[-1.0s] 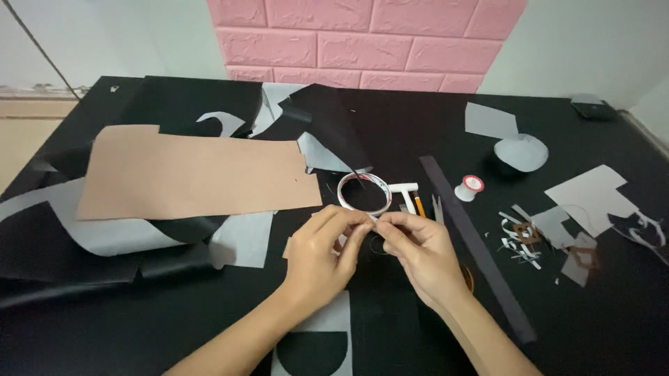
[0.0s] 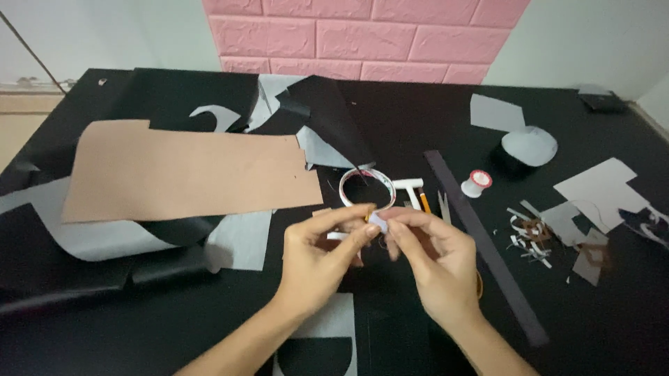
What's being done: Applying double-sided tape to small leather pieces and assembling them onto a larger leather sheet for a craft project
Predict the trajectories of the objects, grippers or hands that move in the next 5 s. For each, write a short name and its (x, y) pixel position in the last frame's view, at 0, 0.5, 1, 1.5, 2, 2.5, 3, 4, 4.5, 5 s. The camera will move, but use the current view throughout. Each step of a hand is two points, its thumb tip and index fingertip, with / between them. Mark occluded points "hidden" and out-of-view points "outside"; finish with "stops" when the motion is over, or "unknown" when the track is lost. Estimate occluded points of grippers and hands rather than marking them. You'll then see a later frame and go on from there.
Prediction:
left hand: (373, 228)/(377, 210) (371, 225)/(380, 227) (367, 222)/(374, 228) (370, 229)/(376, 233) (379, 235)/(385, 227) (379, 243)/(386, 231) stops
right hand: (393, 226)/(381, 219) (382, 237)/(372, 225) (377, 236)/(369, 231) (379, 232)/(370, 222) (392, 230)/(383, 226) (389, 237)/(377, 233) (389, 239)/(377, 232) (387, 242)/(375, 238) stops

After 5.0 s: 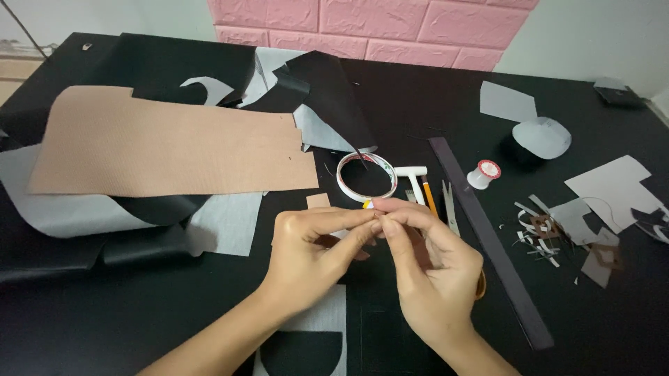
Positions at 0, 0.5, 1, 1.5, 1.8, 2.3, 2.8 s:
right hand: (389, 225)/(376, 222) (390, 224)/(376, 222) (389, 222)/(374, 220) (380, 228)/(373, 205) (379, 226)/(373, 204) (378, 225)/(369, 204) (406, 201)/(398, 190)

